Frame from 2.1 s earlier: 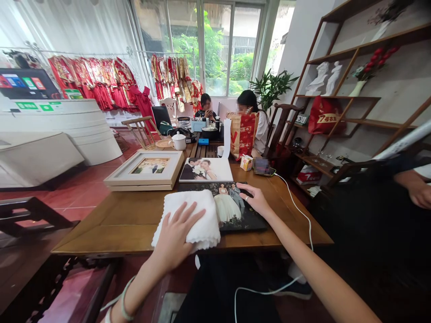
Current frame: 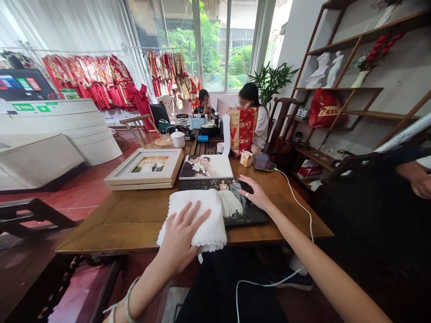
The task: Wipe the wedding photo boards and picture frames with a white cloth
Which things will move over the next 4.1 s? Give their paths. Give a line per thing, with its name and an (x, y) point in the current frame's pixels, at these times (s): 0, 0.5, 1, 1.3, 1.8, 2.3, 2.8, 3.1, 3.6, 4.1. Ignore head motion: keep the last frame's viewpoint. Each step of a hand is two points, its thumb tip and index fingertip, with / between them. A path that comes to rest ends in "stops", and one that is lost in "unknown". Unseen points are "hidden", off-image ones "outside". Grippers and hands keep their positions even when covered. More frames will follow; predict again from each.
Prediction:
white cloth: (193, 220) (218, 185) (238, 224) (229, 203) (226, 194) (227, 188) (215, 212) (198, 218) (194, 184) (192, 198)
left hand: (186, 242)/(209, 210) (224, 197)/(230, 181) (245, 249)/(255, 217) (237, 220)/(242, 197) (229, 208)/(241, 192) (231, 197)/(241, 186) (211, 234)/(232, 208) (191, 239)/(215, 211) (196, 192)/(205, 178) (190, 213)/(205, 194)
right hand: (239, 190)/(237, 178) (241, 188)/(236, 180) (241, 185)/(237, 179) (241, 188)/(237, 179) (242, 188)/(238, 177) (242, 188)/(243, 172) (240, 187)/(236, 179) stops

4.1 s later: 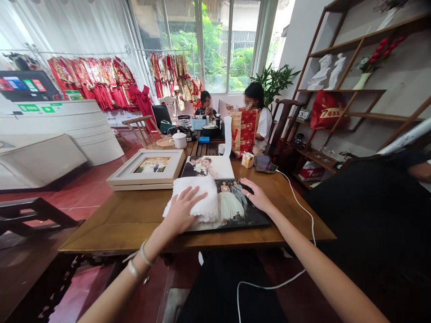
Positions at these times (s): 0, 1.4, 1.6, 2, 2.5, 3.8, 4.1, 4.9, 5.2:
white cloth: (193, 199) (213, 216) (217, 200) (224, 183) (242, 227) (194, 192) (192, 218) (194, 190) (196, 214)
left hand: (192, 215)/(206, 195) (218, 240)/(231, 208) (222, 214)/(231, 193) (230, 196)/(236, 180) (251, 251)/(257, 218) (190, 206)/(207, 188) (181, 242)/(209, 212) (191, 204)/(206, 187) (189, 235)/(212, 207)

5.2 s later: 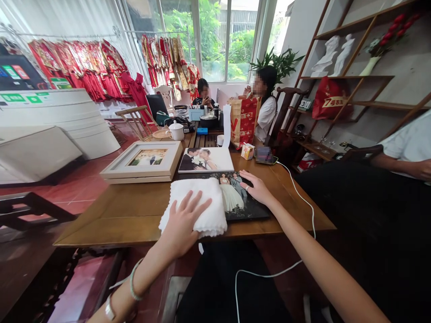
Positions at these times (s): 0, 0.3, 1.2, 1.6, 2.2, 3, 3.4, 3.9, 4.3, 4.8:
white cloth: (195, 206) (193, 200) (193, 213) (197, 176) (195, 222) (215, 201) (222, 189) (231, 196) (235, 226) (224, 178)
left hand: (187, 228)/(210, 200) (188, 216)/(207, 194) (184, 234)/(210, 204) (201, 186)/(208, 172) (188, 248)/(211, 213) (216, 222)/(231, 196) (227, 204)/(236, 184) (243, 215)/(244, 190) (243, 255)/(252, 218) (233, 185)/(237, 174)

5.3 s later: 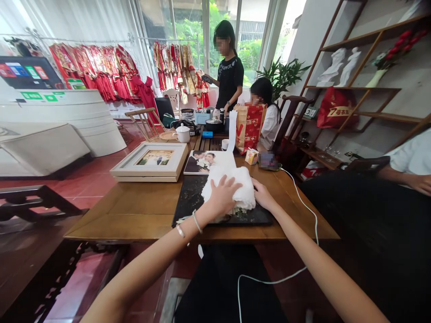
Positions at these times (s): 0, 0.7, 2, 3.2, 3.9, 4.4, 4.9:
white cloth: (229, 189) (224, 181) (205, 175) (197, 181) (193, 223) (199, 177) (190, 220)
left hand: (233, 202)/(242, 187) (226, 193)/(235, 178) (207, 186)/(215, 173) (198, 191)/(204, 174) (171, 244)/(202, 214) (202, 185)/(206, 171) (175, 244)/(199, 211)

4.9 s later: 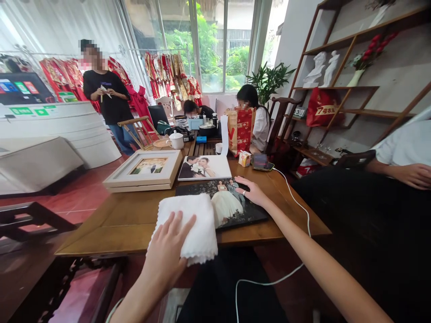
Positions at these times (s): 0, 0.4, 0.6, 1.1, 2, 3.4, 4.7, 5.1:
white cloth: (185, 227) (190, 198) (193, 186) (191, 216) (198, 219) (223, 186) (188, 202) (189, 220)
left hand: (171, 253)/(194, 217) (192, 210)/(197, 191) (195, 195)/(198, 180) (187, 236)/(199, 207) (196, 242)/(207, 209) (230, 199)/(229, 182) (180, 219)/(195, 197) (177, 239)/(198, 210)
right hand: (236, 189)/(233, 179) (236, 189)/(233, 180) (236, 188)/(233, 179) (236, 189)/(233, 179) (236, 189)/(233, 180) (241, 179)/(234, 177) unknown

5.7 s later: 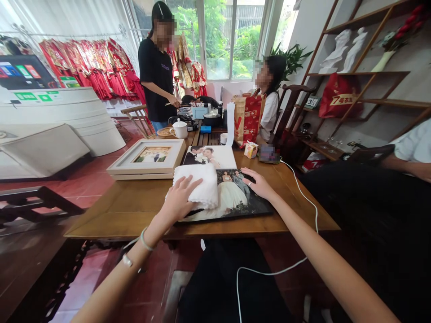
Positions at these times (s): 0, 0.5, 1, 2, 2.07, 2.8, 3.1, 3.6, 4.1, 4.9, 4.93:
white cloth: (193, 187) (196, 197) (198, 184) (210, 190) (213, 199) (223, 174) (230, 190) (237, 198) (229, 193) (214, 177) (214, 177)
left hand: (189, 201)/(201, 181) (190, 212)/(204, 189) (197, 199)/(204, 179) (212, 208)/(218, 184) (213, 221)/(221, 192) (228, 184)/(230, 170) (233, 205)/(239, 184) (249, 218)/(242, 190) (235, 209)/(236, 187) (216, 188)/(220, 172) (215, 188)/(220, 172)

